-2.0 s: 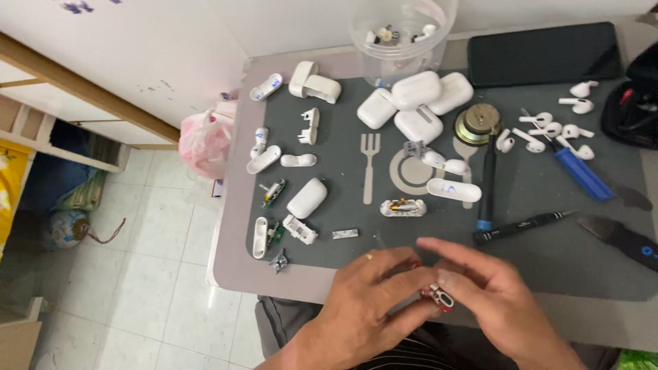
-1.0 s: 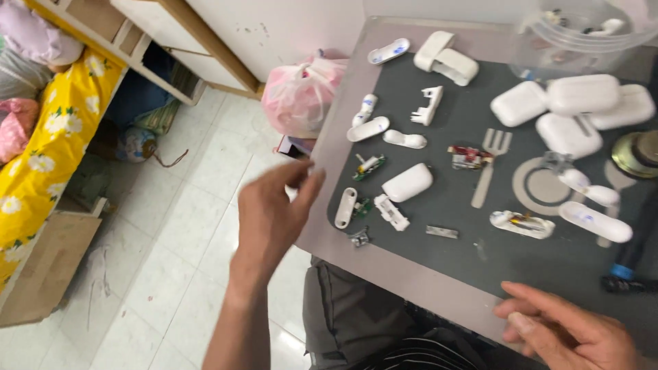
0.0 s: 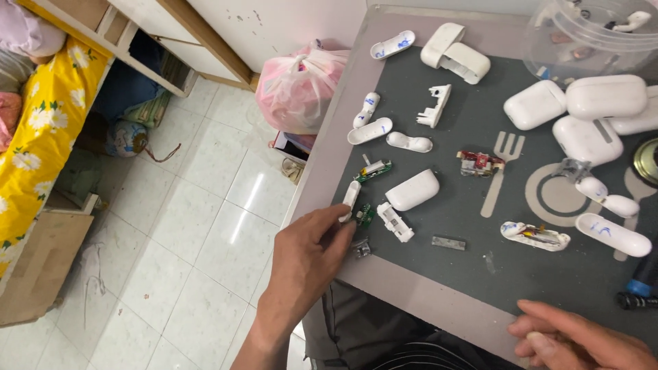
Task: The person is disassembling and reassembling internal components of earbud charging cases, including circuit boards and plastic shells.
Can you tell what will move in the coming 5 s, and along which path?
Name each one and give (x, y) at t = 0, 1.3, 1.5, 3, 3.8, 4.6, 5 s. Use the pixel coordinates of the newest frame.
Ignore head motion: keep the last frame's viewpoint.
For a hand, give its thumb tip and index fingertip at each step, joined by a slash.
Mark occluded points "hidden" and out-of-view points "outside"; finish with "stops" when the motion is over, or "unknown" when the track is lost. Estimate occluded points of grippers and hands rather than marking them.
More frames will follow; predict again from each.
narrow white plastic cover: (350, 200) (341, 188) stops
small green circuit board: (364, 216) (362, 221) (363, 236) (558, 246) hidden (540, 261) (533, 263)
white oval shell with wiring: (535, 235) (535, 235) (535, 235) (544, 245) (528, 237) (530, 258) (514, 262)
left hand: (352, 226)/(350, 209) (360, 226)/(357, 212) (354, 230)/(357, 218) (548, 238)/(551, 255) (544, 235)/(551, 248) (518, 257)/(562, 264) (516, 266)/(543, 256)
right hand: (534, 343)/(516, 296) (524, 339)/(511, 305) (525, 338)/(512, 309) (533, 347)/(521, 313) (535, 347)/(523, 313) (555, 316)/(554, 293) (535, 274)/(541, 247)

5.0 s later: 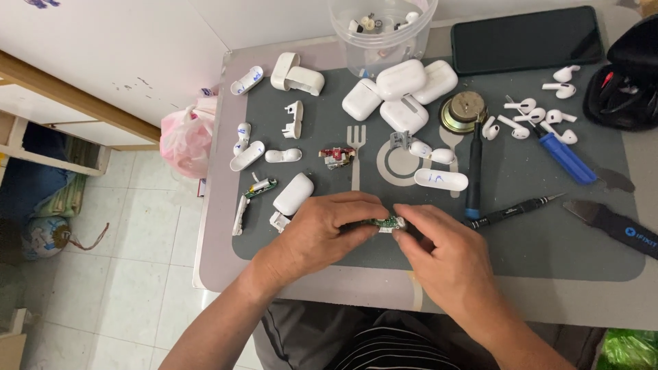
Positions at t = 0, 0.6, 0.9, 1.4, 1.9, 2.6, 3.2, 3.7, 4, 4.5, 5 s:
left hand: (375, 229)/(389, 213) (385, 236)/(390, 222) (391, 238)/(392, 223) (386, 232)/(394, 217) (385, 233)/(395, 223) (373, 239)/(386, 216) (377, 236)/(388, 230) (378, 236)/(387, 232) (380, 233)/(390, 232) (386, 232)/(398, 227) (383, 234)/(392, 219)

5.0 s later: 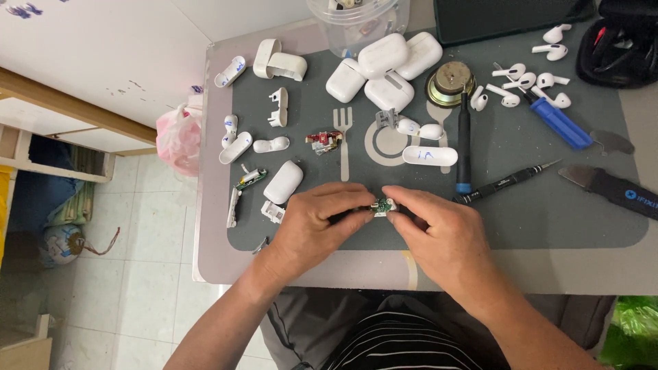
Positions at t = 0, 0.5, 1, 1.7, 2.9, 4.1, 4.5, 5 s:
small green circuit board: (380, 206) (382, 207) (377, 207) (377, 200) (383, 203) (387, 194) (384, 195) (381, 192)
white oval shell with wiring: (382, 211) (384, 211) (380, 211) (380, 199) (387, 203) (391, 194) (387, 194) (383, 190)
black precision screwdriver: (508, 181) (508, 181) (508, 181) (508, 181) (564, 210) (522, 40) (525, 87) (466, 167)
left hand: (370, 214)/(377, 198) (364, 224)/(380, 206) (368, 219)/(374, 208) (372, 209)/(373, 206) (374, 210)/(378, 207) (381, 204)/(382, 202) stops
right hand: (392, 211)/(385, 188) (393, 210)/(384, 187) (400, 208)/(388, 203) (399, 215)/(388, 206) (564, 195)/(540, 176) (509, 38)/outside (513, 86)/(561, 16) (460, 163)/(484, 113)

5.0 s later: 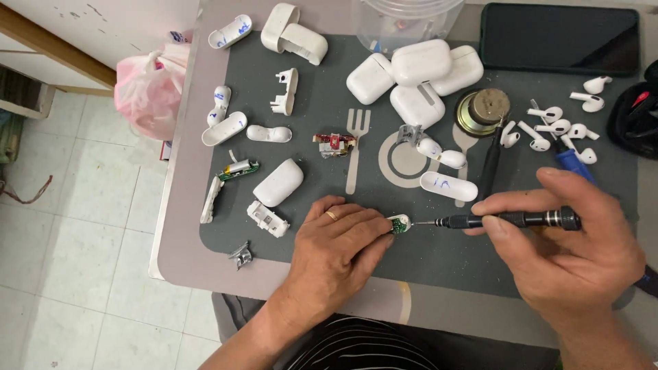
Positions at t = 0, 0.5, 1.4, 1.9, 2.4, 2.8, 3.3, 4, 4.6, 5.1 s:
black precision screwdriver: (499, 220) (482, 228) (471, 244) (444, 243) (437, 240) (420, 240) (412, 240) hidden hidden hidden
right hand: (490, 212)/(540, 170) (470, 222)/(509, 180) (464, 246)/(486, 222) (438, 245)/(441, 218) (408, 242)/(428, 229) (420, 238)/(392, 201) (413, 237)/(384, 199) (419, 237)/(381, 207) (420, 237)/(391, 196) (416, 240)/(380, 196)

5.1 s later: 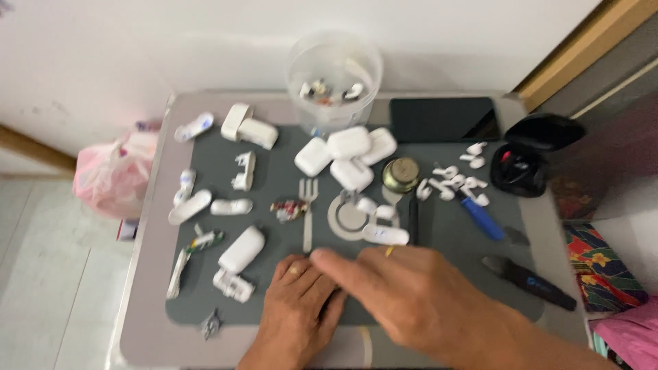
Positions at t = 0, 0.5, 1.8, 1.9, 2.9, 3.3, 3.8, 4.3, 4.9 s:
black precision screwdriver: hidden (380, 272) (465, 170) (456, 169) (437, 160) (436, 159) (447, 152) (448, 158) (449, 160)
left hand: (344, 285)/(343, 276) (343, 286)/(338, 268) (347, 286)/(345, 270) (347, 286)/(345, 270) (350, 286)/(342, 265) (349, 286)/(342, 266) (347, 258)/(342, 232) (377, 172)/(375, 176) (381, 168)/(377, 173)
right hand: (358, 283)/(323, 250) (359, 279)/(343, 239) (458, 159)/(489, 116) (442, 158)/(463, 121) (427, 152)/(436, 121) (430, 149)/(445, 118) (441, 141)/(460, 111) (437, 149)/(448, 122) (436, 151)/(449, 123)

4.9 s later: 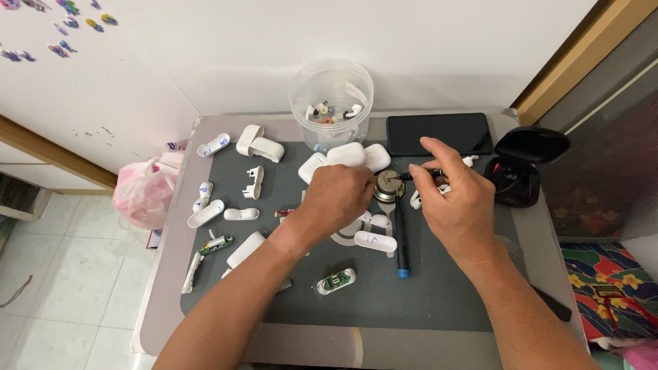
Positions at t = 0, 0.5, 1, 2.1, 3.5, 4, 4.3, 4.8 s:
white oval shell with wiring: (336, 282) (336, 282) (336, 282) (336, 282) (327, 285) (327, 285) (323, 288) (321, 288)
black precision screwdriver: (427, 174) (387, 208) (370, 225) (368, 231) (352, 282) (328, 290) (314, 292) hidden
left hand: (370, 182)/(368, 187) (295, 247)/(298, 255) (309, 240)/(318, 231) (305, 243)/(313, 224) (326, 295)/(312, 277) (324, 291)/(314, 280) (325, 295)/(315, 275) (324, 291)/(312, 284)
right hand: (415, 166)/(424, 141) (381, 199)/(389, 175) (363, 220)/(371, 191) (372, 221)/(380, 195) (348, 288)/(339, 260) (334, 297)/(322, 275) (321, 301)/(287, 275) (305, 294)/(314, 286)

